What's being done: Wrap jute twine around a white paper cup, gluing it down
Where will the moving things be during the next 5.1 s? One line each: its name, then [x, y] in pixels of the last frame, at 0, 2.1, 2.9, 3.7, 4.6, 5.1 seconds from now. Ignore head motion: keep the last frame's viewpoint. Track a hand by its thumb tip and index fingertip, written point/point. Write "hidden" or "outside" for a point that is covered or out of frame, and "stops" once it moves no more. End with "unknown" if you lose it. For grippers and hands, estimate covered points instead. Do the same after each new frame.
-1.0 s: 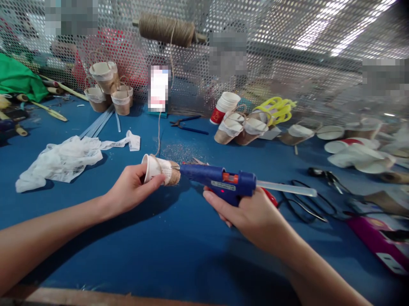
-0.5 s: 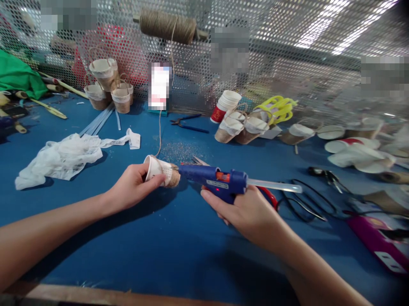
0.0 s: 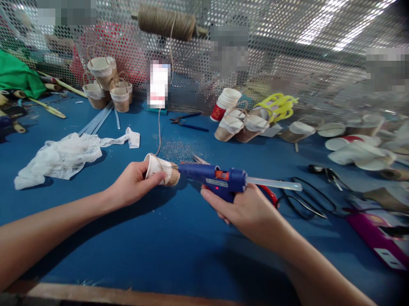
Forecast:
blue hot glue gun: [215, 179] [215, 182] [215, 181] [215, 182] [213, 188] [216, 184]
right hand: [203, 193]/[217, 210] [204, 196]/[210, 211] [201, 193]/[205, 204] [206, 189]/[204, 193] [217, 200]/[205, 200] [215, 194]/[205, 195]

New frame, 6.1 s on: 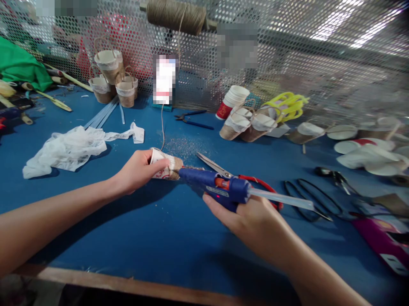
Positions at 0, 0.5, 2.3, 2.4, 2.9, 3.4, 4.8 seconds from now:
blue hot glue gun: [218, 185] hidden hidden [217, 185] [219, 181] [221, 178] [222, 176]
left hand: [169, 163]/[171, 163] [170, 161]/[171, 162] [171, 163]/[172, 165] [171, 161]/[174, 162] [171, 162]/[173, 163] [170, 169]/[170, 173] [169, 172]/[170, 174]

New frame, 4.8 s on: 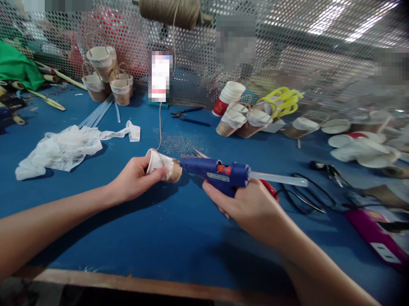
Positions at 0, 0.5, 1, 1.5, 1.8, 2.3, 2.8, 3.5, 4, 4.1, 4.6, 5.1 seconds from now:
white paper cup partly wrapped in twine: [164, 167] [163, 164] [163, 162] [160, 163] [164, 168] [172, 186] [171, 182] [172, 188] stops
blue hot glue gun: [218, 172] [220, 155] [222, 142] [224, 132] [211, 136] [214, 142] stops
strand of jute twine: [160, 125] [160, 125] [160, 125] [160, 125] [160, 125] [165, 130] [182, 121] [182, 123] [180, 129] [180, 130] [178, 131] [176, 132]
left hand: [166, 169]/[167, 172] [167, 162]/[168, 164] [166, 160]/[167, 161] [164, 163]/[165, 166] [164, 172]/[162, 178] [172, 198]/[165, 205] [175, 175]/[177, 176] [176, 181]/[179, 184] [177, 189]/[182, 189] [177, 190]/[181, 190] [174, 193]/[180, 193] [173, 197]/[175, 201]

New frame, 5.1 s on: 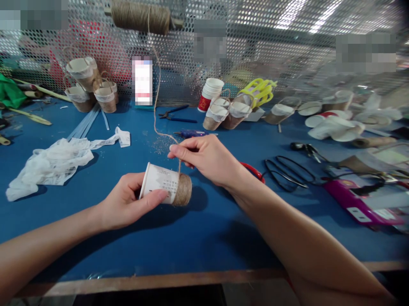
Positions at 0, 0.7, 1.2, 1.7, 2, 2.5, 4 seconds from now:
white paper cup partly wrapped in twine: [166, 185] [167, 186] [152, 168] [150, 167] [151, 167] [161, 170] [160, 174]
strand of jute twine: [160, 133] [154, 139] [153, 126] stops
left hand: [165, 194]/[167, 198] [163, 196]/[158, 207] [150, 156]/[156, 159] [147, 151]/[153, 158] [151, 155]/[156, 159] [167, 183]/[169, 169] [162, 172]/[169, 167]
right hand: [169, 148]/[168, 158] [161, 160]/[164, 171] [171, 143]/[173, 155] [164, 171]/[167, 167] [165, 174]/[172, 168] [177, 169]/[181, 172] [170, 179]/[179, 176]

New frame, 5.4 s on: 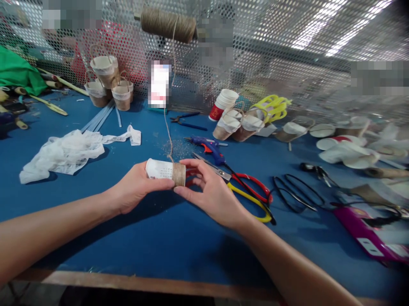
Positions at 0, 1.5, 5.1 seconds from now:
blue hot glue gun: [209, 147] [209, 147] [214, 181]
left hand: [177, 182]/[176, 168] [173, 175]/[173, 184] [167, 162]/[175, 168]
right hand: [176, 186]/[179, 164] [189, 166]/[174, 161] [216, 193]/[200, 201]

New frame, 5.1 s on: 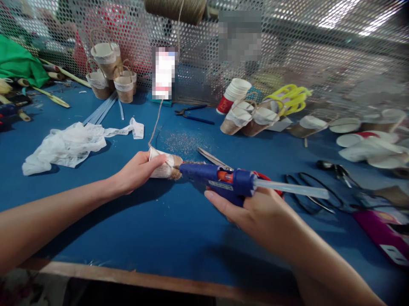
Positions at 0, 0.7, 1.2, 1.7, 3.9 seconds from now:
left hand: [170, 157]/[179, 163] [169, 158]/[177, 164] [169, 160]/[174, 169] [168, 165]/[170, 177] [170, 161]/[175, 169]
right hand: [223, 192]/[205, 198] [232, 188]/[209, 194] [221, 186]/[207, 188] [207, 181]/[208, 189] [212, 181]/[209, 189]

